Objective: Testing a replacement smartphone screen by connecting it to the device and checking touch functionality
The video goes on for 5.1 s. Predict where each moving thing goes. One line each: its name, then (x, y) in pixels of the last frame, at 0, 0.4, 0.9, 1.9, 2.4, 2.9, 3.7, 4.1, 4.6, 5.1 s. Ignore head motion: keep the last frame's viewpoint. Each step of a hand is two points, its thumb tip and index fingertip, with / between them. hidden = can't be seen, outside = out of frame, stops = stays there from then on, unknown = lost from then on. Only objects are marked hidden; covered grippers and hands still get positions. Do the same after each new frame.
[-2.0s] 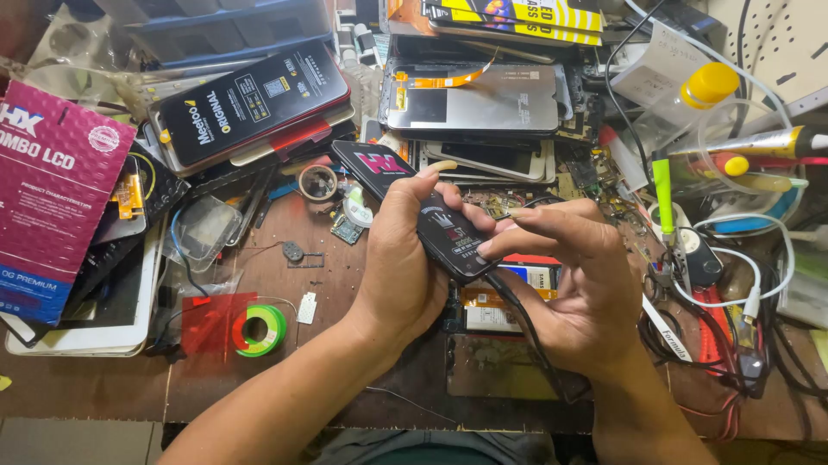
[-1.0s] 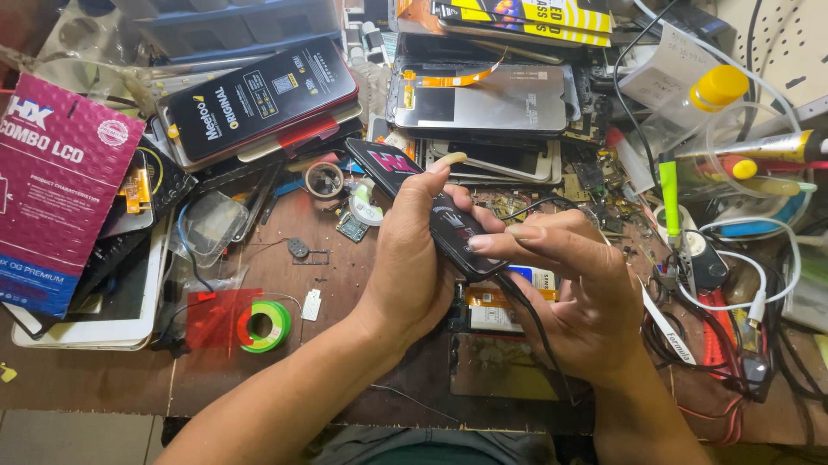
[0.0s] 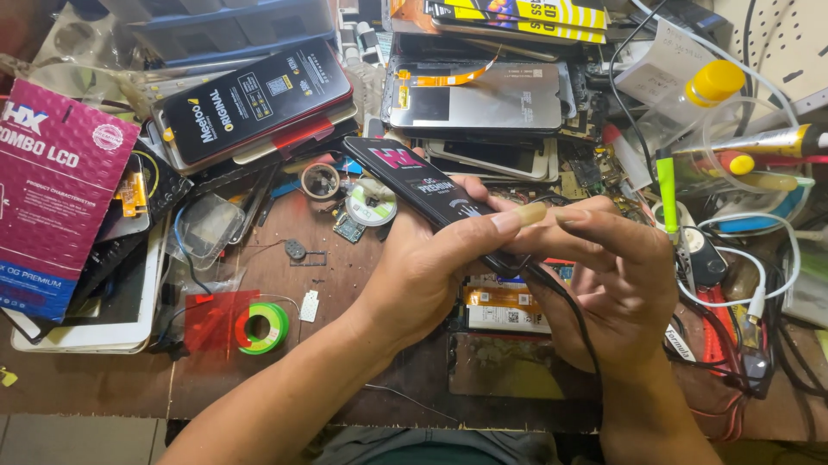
black smartphone with HX replacement screen: (433, 200) (430, 199) (430, 199) (418, 196) (425, 211) (419, 214) stops
left hand: (503, 220)/(482, 197) (501, 215)/(472, 195) (495, 214)/(471, 193) (489, 213)/(458, 190) (496, 226)/(458, 204) (485, 218)/(451, 199) (467, 217)/(449, 201) (470, 228)/(453, 202) stops
right hand: (528, 277)/(581, 217) (527, 257)/(604, 189) (528, 242)/(602, 192) (561, 275)/(593, 204) (500, 273)/(533, 240) (489, 255)/(533, 244) (497, 261)/(530, 251) (494, 272)/(510, 257) (493, 268)/(529, 255) (483, 270)/(516, 254)

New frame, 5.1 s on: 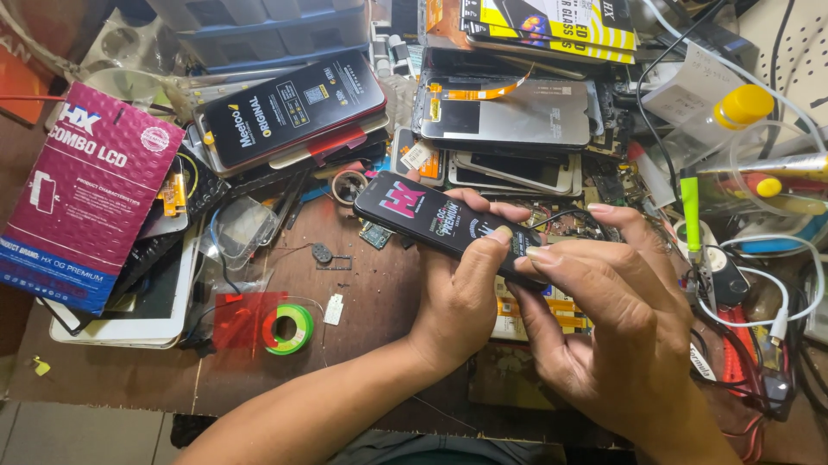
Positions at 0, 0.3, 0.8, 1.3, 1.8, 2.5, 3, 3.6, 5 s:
black smartphone with HX replacement screen: (449, 225) (450, 225) (451, 223) (436, 211) stops
left hand: (499, 235)/(482, 211) (499, 234)/(482, 210) (497, 226)/(482, 211) (483, 216)/(464, 199) (478, 214)/(459, 195) (478, 209)/(463, 194) (479, 211)/(468, 195) (481, 213)/(457, 186) (484, 207)/(467, 197)
right hand: (514, 278)/(554, 265) (513, 276)/(559, 263) (517, 265)/(560, 253) (502, 253)/(539, 230) (499, 247)/(534, 220) (520, 247)/(559, 206) (524, 262)/(555, 207) (529, 269)/(560, 208) (533, 263)/(571, 199)

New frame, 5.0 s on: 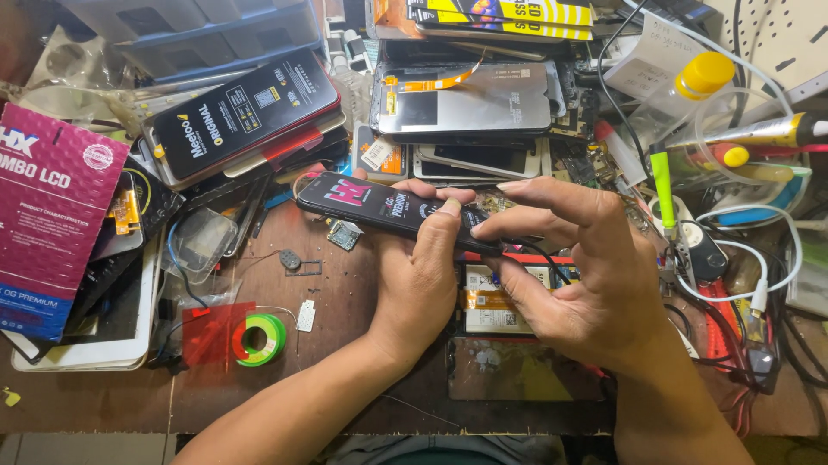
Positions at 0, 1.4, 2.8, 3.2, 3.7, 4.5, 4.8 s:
black smartphone with HX replacement screen: (397, 213) (397, 213) (404, 214) (409, 219) (409, 225) (410, 229) (407, 216)
left hand: (447, 208)/(429, 198) (446, 214)/(373, 162) (452, 211)/(383, 168) (458, 212)/(431, 196) (364, 199)/(389, 168) (376, 194)/(432, 197) (410, 209)/(368, 138)
right hand: (498, 263)/(526, 195) (497, 262)/(525, 208) (493, 264)/(515, 207) (482, 267)/(500, 217) (489, 255)/(504, 225) (488, 261)/(502, 232) (471, 264)/(489, 243)

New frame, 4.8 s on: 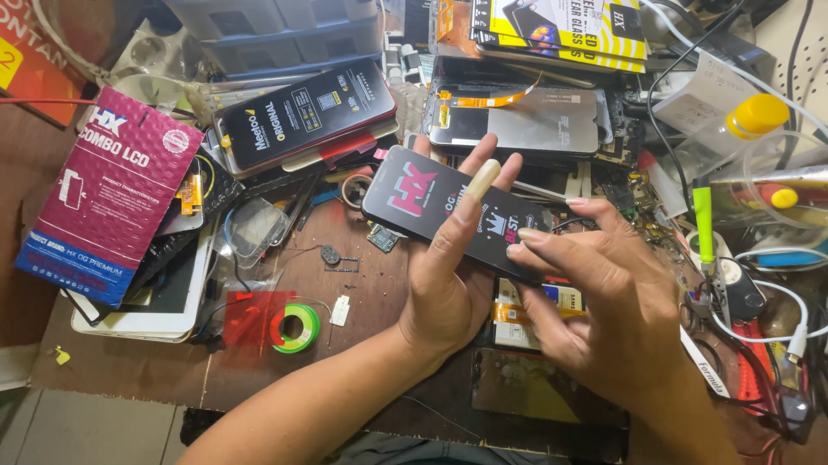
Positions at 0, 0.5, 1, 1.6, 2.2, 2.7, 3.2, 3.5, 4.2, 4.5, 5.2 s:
black smartphone with HX replacement screen: (459, 216) (463, 197) (489, 215) (509, 195) (514, 179) (498, 194) (487, 191) (493, 195) (481, 204) (504, 208) (503, 203)
left hand: (466, 209)/(423, 140) (461, 173)/(474, 103) (510, 194)/(526, 125) (494, 171)/(504, 126) (496, 174)/(506, 135) (531, 200)/(497, 172) (481, 190)/(475, 167) (482, 194)/(478, 183) (458, 178)/(471, 165) (496, 214)/(499, 183) (516, 197)/(513, 161)
right hand: (515, 268)/(542, 247) (526, 308)/(593, 234) (536, 257)/(532, 231) (549, 241)/(551, 221) (543, 234)/(551, 212) (527, 245)/(549, 234) (522, 263)/(541, 255) (518, 272)/(537, 258) (505, 328)/(511, 251) (546, 316)/(531, 260) (529, 263)/(546, 249)

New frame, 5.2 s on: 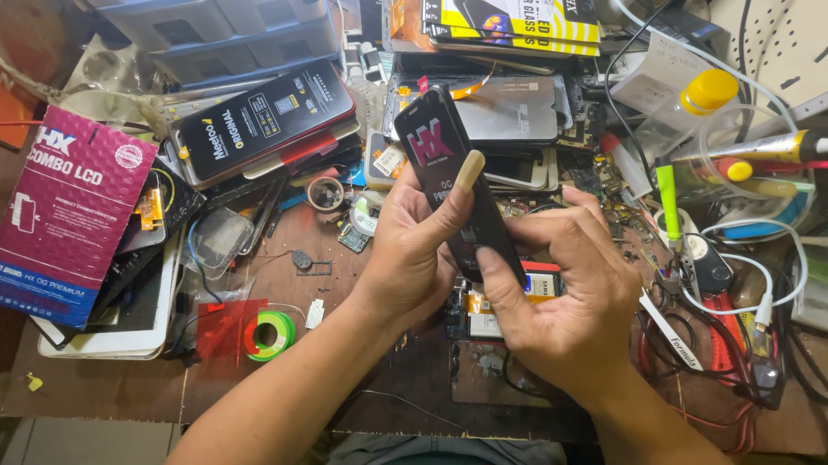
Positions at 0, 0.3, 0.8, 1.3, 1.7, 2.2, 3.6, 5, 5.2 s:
black smartphone with HX replacement screen: (459, 191) (459, 180) (451, 192) (434, 204) (430, 204) (428, 204) (420, 207) (428, 196) (428, 198)
left hand: (471, 184)/(469, 149) (475, 181)/(457, 147) (426, 154)/(445, 109) (427, 187)/(466, 115) (406, 161)/(467, 126) (416, 176)/(468, 114) (432, 204)/(436, 166) (483, 195)/(483, 205) (484, 207)/(481, 194)
right hand: (487, 249)/(504, 234) (499, 239)/(512, 219) (512, 224)/(503, 213) (496, 235)/(480, 201) (488, 239)/(485, 209) (488, 240)/(485, 215) (487, 266)/(510, 222) (499, 264)/(476, 245) (499, 257)/(483, 250)

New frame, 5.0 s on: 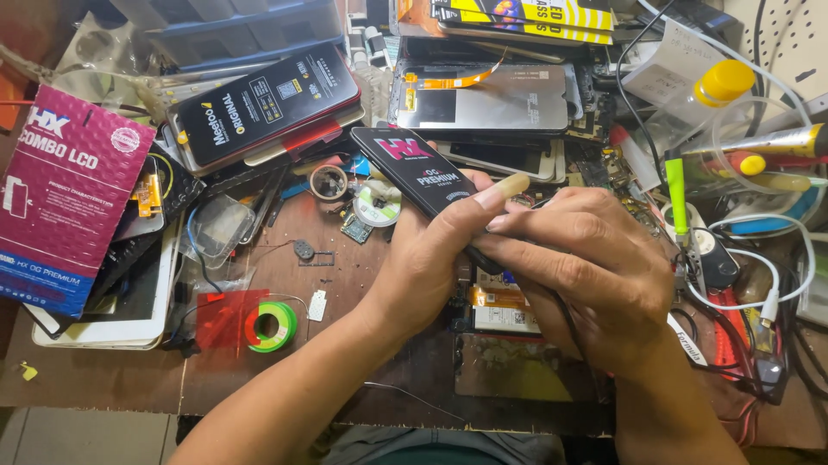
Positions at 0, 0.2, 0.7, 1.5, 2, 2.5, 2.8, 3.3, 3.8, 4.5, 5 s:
left hand: (492, 194)/(490, 203) (492, 205)/(488, 192) (484, 205)/(489, 188) (481, 205)/(514, 204) (468, 197)/(510, 199) (478, 219)/(490, 184) (463, 226)/(440, 105) (454, 224)/(449, 101) (451, 221)/(457, 108) (379, 166)/(481, 104) (360, 168)/(498, 173)
right hand: (509, 266)/(485, 246) (508, 258)/(492, 251) (514, 258)/(561, 218) (519, 243)/(558, 212) (515, 226)/(554, 204) (517, 235)/(550, 224) (530, 258)/(549, 259) (522, 270)/(547, 279) (500, 271)/(534, 280) (494, 284)/(493, 291) (489, 279)/(495, 289)

